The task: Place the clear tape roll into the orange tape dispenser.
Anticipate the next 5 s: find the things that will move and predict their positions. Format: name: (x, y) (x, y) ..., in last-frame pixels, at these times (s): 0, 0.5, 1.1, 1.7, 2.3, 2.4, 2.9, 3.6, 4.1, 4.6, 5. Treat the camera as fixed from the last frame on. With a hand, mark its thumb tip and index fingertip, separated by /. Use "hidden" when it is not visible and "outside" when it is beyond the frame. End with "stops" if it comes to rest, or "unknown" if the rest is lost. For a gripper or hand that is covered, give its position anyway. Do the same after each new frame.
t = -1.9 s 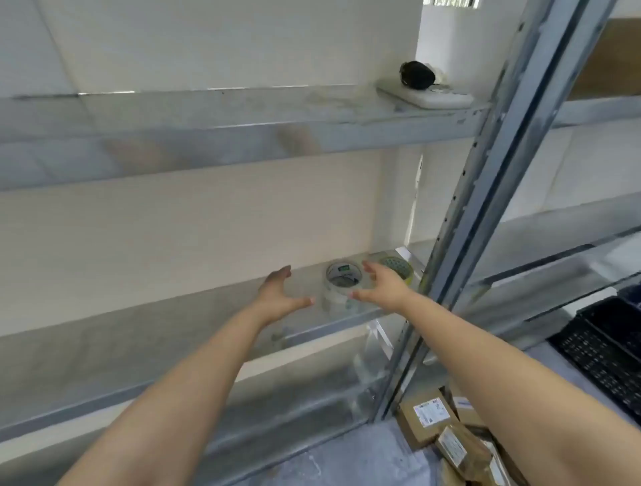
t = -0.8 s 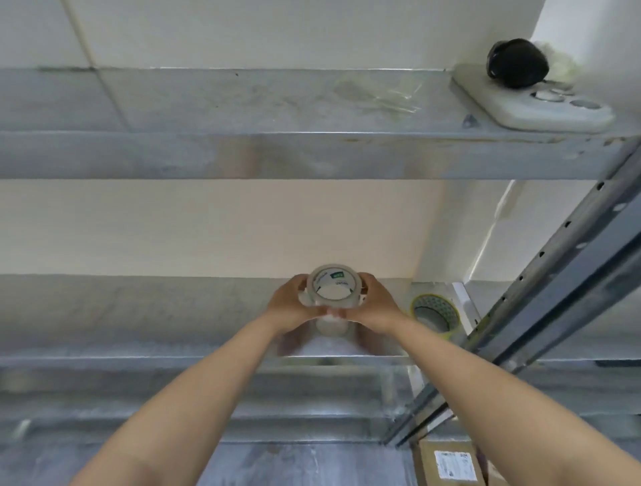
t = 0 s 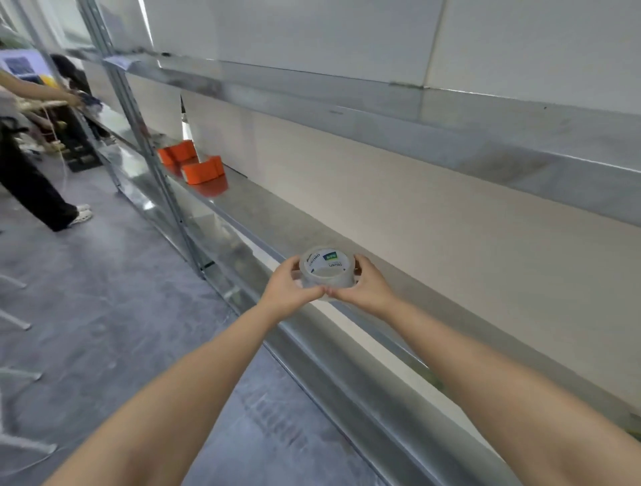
clear tape roll: (327, 269) (231, 240) (169, 206) (196, 169) (207, 174) (208, 176) (203, 178) (195, 171) stops
orange tape dispenser: (203, 170) (203, 170) (203, 170) (203, 170) (203, 170) (203, 170) (203, 170) (203, 170) (201, 166) (197, 154) (197, 154)
thin whitish tape roll: hidden hidden hidden (190, 172) (190, 172) (190, 172) (190, 172) (190, 172) (188, 166) (182, 152) (182, 152)
left hand: (329, 288)/(314, 262) (236, 260)/(221, 239) (175, 222)/(164, 207) (200, 181)/(193, 171) (204, 184)/(210, 177) (203, 185)/(210, 179) (199, 189)/(210, 180) (182, 171)/(195, 164) (188, 168)/(187, 167) (187, 150)/(193, 150) (185, 150)/(189, 147)
right hand: (323, 291)/(341, 264) (230, 260)/(244, 231) (168, 222)/(185, 201) (195, 182)/(211, 171) (201, 185)/(223, 180) (201, 187)/(223, 182) (197, 190)/(219, 185) (184, 170)/(197, 161) (183, 169)/(192, 164) (181, 155)/(185, 158) (187, 159)/(191, 153)

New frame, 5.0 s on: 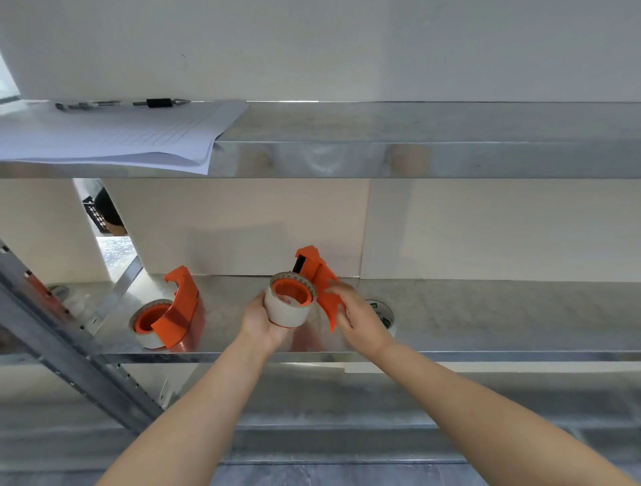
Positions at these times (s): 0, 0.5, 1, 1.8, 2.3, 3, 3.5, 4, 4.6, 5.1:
clear tape roll: (382, 316) (382, 316) (382, 316) (382, 316) (370, 315) (319, 272) (305, 295) (320, 296) (314, 304) (326, 308)
orange tape dispenser: (311, 286) (301, 294) (291, 298) (295, 301) (302, 291) (308, 298) (325, 280) (320, 329) (313, 332) (323, 341)
thin whitish tape roll: (288, 300) (291, 293) (355, 268) (351, 269) (362, 283) stops
left hand: (273, 291)/(295, 282) (262, 301)/(291, 293) (257, 308)/(263, 313) (258, 308)/(273, 312) (271, 297)/(291, 297) (279, 287)/(306, 283) (285, 275)/(318, 276) (342, 310)/(339, 283) (332, 312)/(331, 296) (353, 332)/(334, 303)
right hand: (339, 306)/(325, 292) (302, 305)/(303, 303) (362, 278)/(367, 280) (355, 289)/(362, 298) (348, 329)/(358, 331) (325, 276)/(323, 275) (302, 298)/(305, 278) (315, 279)/(312, 270) (315, 280)/(320, 280) (338, 257)/(339, 259)

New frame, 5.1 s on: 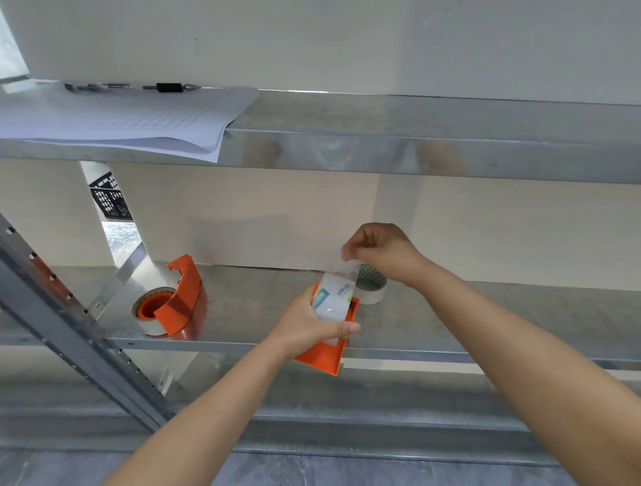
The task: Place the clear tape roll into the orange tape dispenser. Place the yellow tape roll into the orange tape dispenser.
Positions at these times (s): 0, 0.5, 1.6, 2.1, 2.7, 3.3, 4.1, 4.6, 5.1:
clear tape roll: (333, 304) (333, 298) (323, 308) (321, 314) (306, 294) (319, 297) (314, 313) (317, 308) (317, 308)
orange tape dispenser: (327, 336) (323, 328) (333, 281) (336, 280) (320, 270) (330, 277) (321, 293) (326, 298) (326, 298)
left hand: (358, 329)/(340, 299) (357, 336)/(341, 300) (344, 342)/(331, 305) (335, 344)/(328, 310) (309, 298)/(313, 284) (306, 286)/(324, 291) (288, 301)/(290, 305) (335, 263)/(332, 243) (380, 285)/(339, 273)
right hand: (346, 252)/(346, 254) (358, 241)/(359, 245) (345, 239)/(347, 243) (343, 259)/(349, 260) (347, 275)/(332, 281) (335, 288)/(325, 283) (331, 299)/(328, 295) (373, 282)/(386, 271) (362, 305)/(390, 280)

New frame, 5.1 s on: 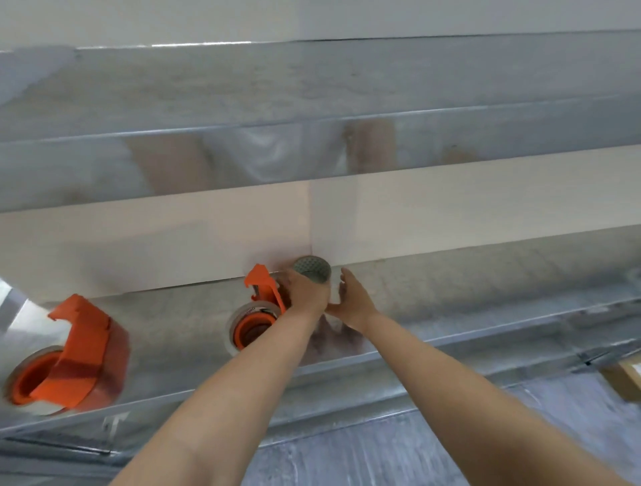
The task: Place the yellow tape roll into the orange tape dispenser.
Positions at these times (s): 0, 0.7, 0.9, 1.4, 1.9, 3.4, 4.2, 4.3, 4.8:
thin whitish tape roll: (311, 275) (476, 296) (602, 329) outside outside outside outside stops
left hand: (332, 280)/(284, 273) (486, 317)/(454, 282) (604, 357)/(552, 305) outside outside outside outside outside outside
right hand: (315, 308)/(343, 270) (456, 316)/(489, 288) (568, 353)/(610, 320) outside outside outside outside outside outside

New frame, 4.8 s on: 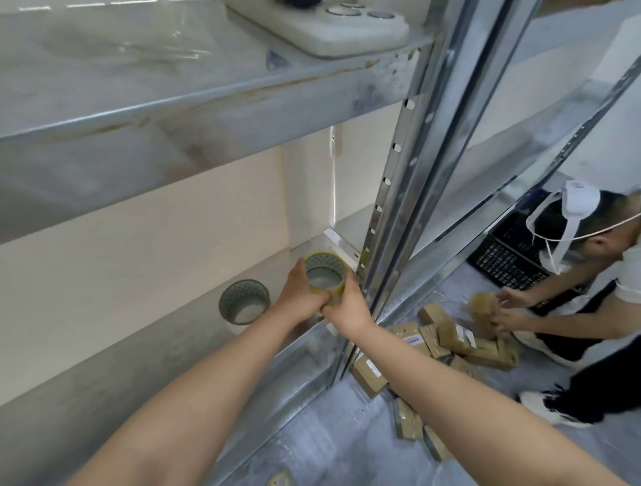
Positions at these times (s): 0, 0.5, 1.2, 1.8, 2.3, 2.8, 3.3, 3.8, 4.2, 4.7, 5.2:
yellow tape roll: (324, 275) (251, 273) outside hidden hidden hidden hidden hidden hidden hidden hidden
left hand: (336, 294)/(311, 263) (262, 291)/(244, 268) outside unknown
right hand: (325, 303)/(341, 266) (254, 299)/(272, 251) outside unknown

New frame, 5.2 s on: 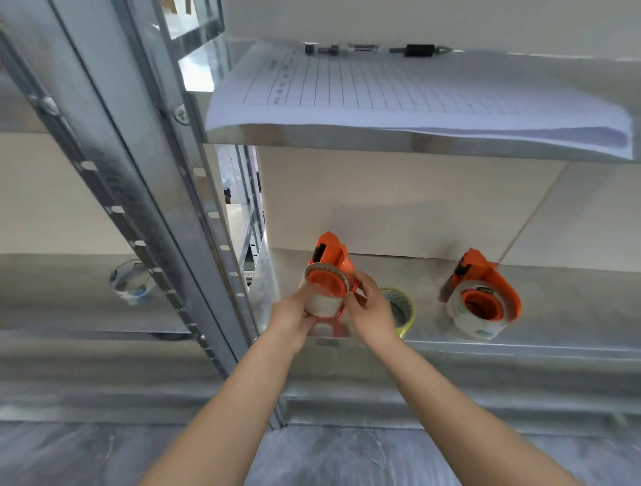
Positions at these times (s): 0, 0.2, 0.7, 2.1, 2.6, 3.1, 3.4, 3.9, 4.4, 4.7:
yellow tape roll: (398, 312) (398, 312) hidden (399, 313) (407, 281) (375, 312) (368, 323) (365, 333) (356, 344) (353, 346)
orange tape dispenser: (330, 271) (337, 268) (338, 250) (313, 282) (316, 274) (339, 247) (341, 257) (353, 285) (356, 294) (356, 293)
thin whitish tape roll: (324, 291) (317, 289) (330, 281) (408, 272) stops
left hand: (321, 288)/(322, 288) (312, 285)/(317, 280) (294, 274)/(322, 267) (284, 304)/(299, 295) (290, 286)/(311, 287) (371, 321)/(352, 280) (365, 327)/(348, 289) (370, 336)/(350, 313) (368, 348)/(343, 327) (361, 350)/(344, 333)
right hand: (345, 291)/(343, 274) (376, 286)/(366, 266) (341, 299)/(344, 294) (377, 332)/(376, 324) (394, 271)/(394, 269) (354, 283)/(358, 276) (346, 313)/(347, 271) (357, 270)/(363, 278) (391, 225)/(391, 238) (388, 223)/(386, 236)

